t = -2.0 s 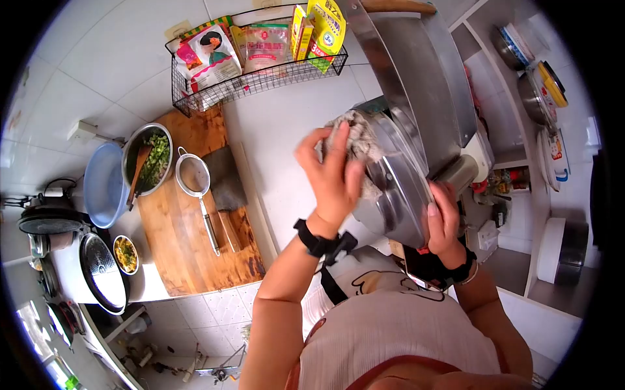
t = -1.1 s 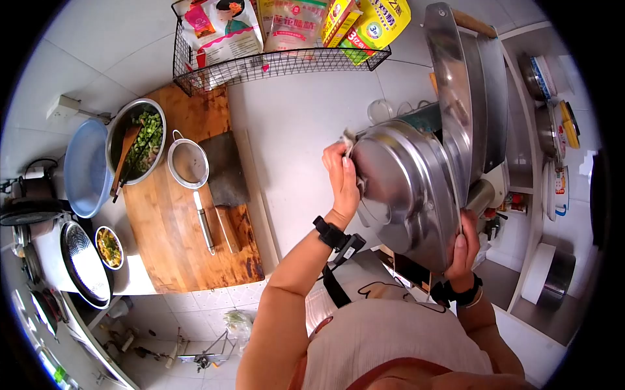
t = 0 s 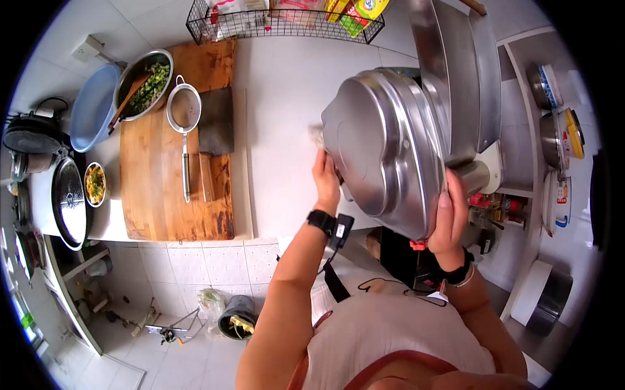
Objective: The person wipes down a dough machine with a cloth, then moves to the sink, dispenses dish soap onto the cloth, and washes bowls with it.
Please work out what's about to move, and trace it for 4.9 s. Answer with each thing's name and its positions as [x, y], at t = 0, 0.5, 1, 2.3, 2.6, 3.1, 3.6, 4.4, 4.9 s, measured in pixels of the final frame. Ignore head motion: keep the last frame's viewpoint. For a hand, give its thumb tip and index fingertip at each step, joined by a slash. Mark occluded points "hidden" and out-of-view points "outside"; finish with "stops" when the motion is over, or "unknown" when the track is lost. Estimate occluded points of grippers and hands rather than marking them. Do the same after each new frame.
gray cleaning cloth: [317, 136] [347, 210] [374, 226] [354, 212] [359, 227] [354, 206] [378, 235] [435, 275] [480, 260]
left hand: [329, 154]/[333, 151] [353, 227]/[355, 221] [373, 231]/[382, 221] [347, 200]/[357, 197] [353, 215]/[356, 210] [349, 201]/[350, 197] [369, 224]/[365, 226] [430, 262]/[425, 274] [482, 273]/[486, 251]
right hand: [445, 198]/[443, 167] [442, 197]/[445, 168] [441, 198]/[450, 173] [440, 199]/[448, 184] [439, 200]/[447, 182] [438, 200]/[447, 178] [440, 202]/[446, 190] [450, 211]/[463, 188] [463, 270]/[486, 245]

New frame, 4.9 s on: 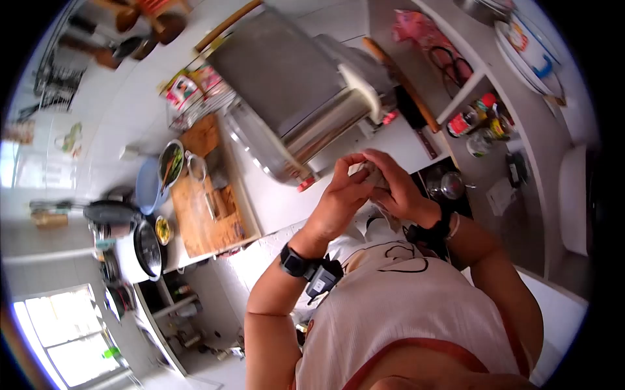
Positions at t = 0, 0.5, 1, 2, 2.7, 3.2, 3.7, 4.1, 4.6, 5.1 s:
gray cleaning cloth: [369, 174] [389, 86] [322, 42] [342, 80] [359, 124] [362, 180] [358, 179] [356, 182] [373, 176] [364, 117]
left hand: [367, 185]/[365, 161] [318, 160]/[305, 133] [304, 155]/[299, 133] [242, 176]/[248, 155] [248, 173]/[249, 152] [250, 173]/[248, 150] [246, 175]/[251, 153] stops
right hand: [369, 194]/[365, 155] [394, 100]/[398, 79] [330, 52]/[318, 35] [344, 80]/[332, 85] [359, 131]/[360, 110] [365, 168]/[366, 149] [364, 187]/[366, 184] [348, 176]/[358, 172] [382, 179]/[386, 170] [366, 137]/[372, 121]

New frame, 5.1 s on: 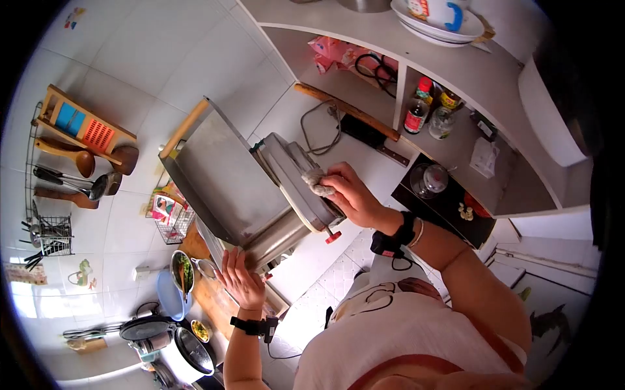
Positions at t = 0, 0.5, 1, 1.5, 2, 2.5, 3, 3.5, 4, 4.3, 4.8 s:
gray cleaning cloth: [316, 181] [291, 138] [291, 143] [322, 166] [340, 199] [324, 172] [350, 205] [320, 173] [352, 197] [323, 175] [330, 185]
left hand: [246, 273]/[240, 253] [245, 274]/[241, 254] [244, 272]/[239, 255] [247, 272]/[240, 255] [247, 269]/[241, 252] [247, 266]/[241, 251] [248, 267]/[240, 252] [335, 198]/[315, 172] stops
right hand: [328, 197]/[324, 182] [295, 143]/[291, 142] [303, 146]/[295, 144] [331, 179]/[322, 170] [350, 213]/[333, 196] [336, 181]/[326, 178] [355, 230]/[349, 202] [331, 202]/[326, 185] [357, 210]/[358, 208] [338, 183]/[330, 174] [337, 198]/[327, 184]

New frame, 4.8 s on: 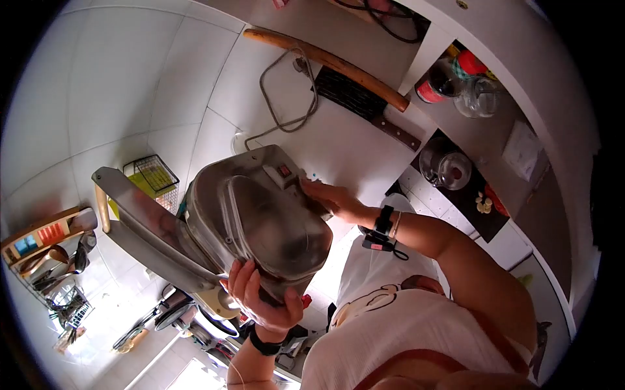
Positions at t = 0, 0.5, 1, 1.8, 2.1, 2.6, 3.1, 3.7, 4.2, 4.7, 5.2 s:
gray cleaning cloth: [307, 187] [300, 181] [246, 150] [318, 183] [274, 169] [285, 176] [290, 176] [297, 181] [297, 181] [317, 175] [307, 185]
right hand: [317, 203]/[302, 189] [308, 188]/[294, 175] [266, 166]/[243, 159] [327, 196]/[299, 189] [302, 177]/[281, 162] [309, 183]/[284, 172] [285, 171]/[285, 164] [286, 169]/[288, 166] [287, 169]/[289, 165] [301, 160]/[301, 153] [307, 186]/[307, 179]

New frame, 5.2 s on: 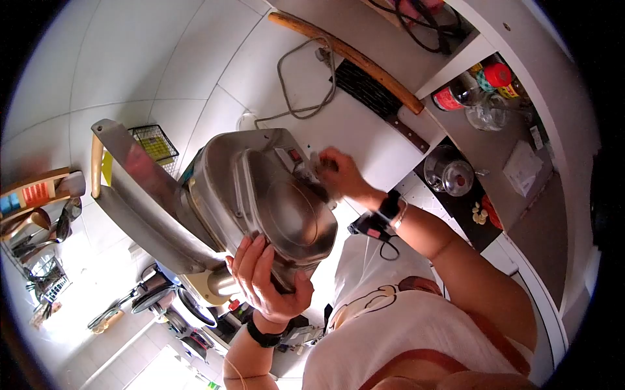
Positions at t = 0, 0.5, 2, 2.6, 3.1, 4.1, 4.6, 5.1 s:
gray cleaning cloth: [316, 172] [301, 163] [328, 166] [300, 161] [283, 142] [277, 145] [298, 147] [338, 187]
right hand: [316, 173]/[317, 166] [296, 158]/[298, 150] [315, 154]/[312, 145] [293, 150]/[298, 145] [290, 143]/[287, 138] [284, 147]/[277, 149] [304, 155]/[300, 154] [339, 202]/[336, 204]

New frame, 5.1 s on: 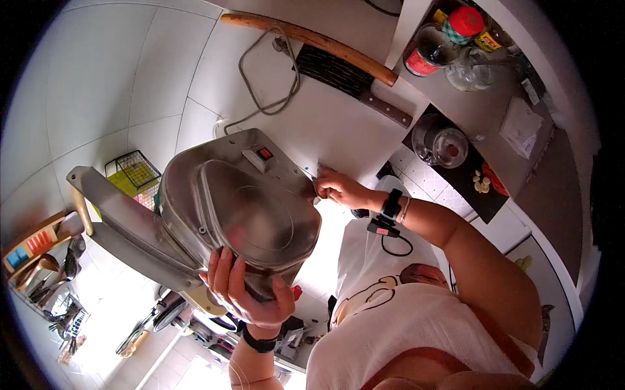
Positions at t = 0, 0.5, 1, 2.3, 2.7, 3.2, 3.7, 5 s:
gray cleaning cloth: [320, 178] [323, 235] [336, 201] [222, 154] [250, 160] [300, 168] [370, 244] [340, 370]
gray power cord: [268, 73] [268, 73] [268, 73] [268, 73] [283, 71] [285, 95] [315, 157] [278, 192]
left hand: [276, 278]/[239, 258] [273, 280]/[237, 258] [267, 285]/[240, 269] [260, 323]/[259, 310] [257, 322]/[256, 306] [246, 319]/[243, 306] [250, 327]/[239, 324] [221, 344]/[217, 333]
right hand: [325, 194]/[321, 196] [334, 243]/[335, 249] [346, 188]/[337, 188] [226, 151]/[212, 153] [255, 154]/[252, 152] [304, 170]/[310, 167] [335, 242]/[351, 221] [319, 384]/[295, 362]

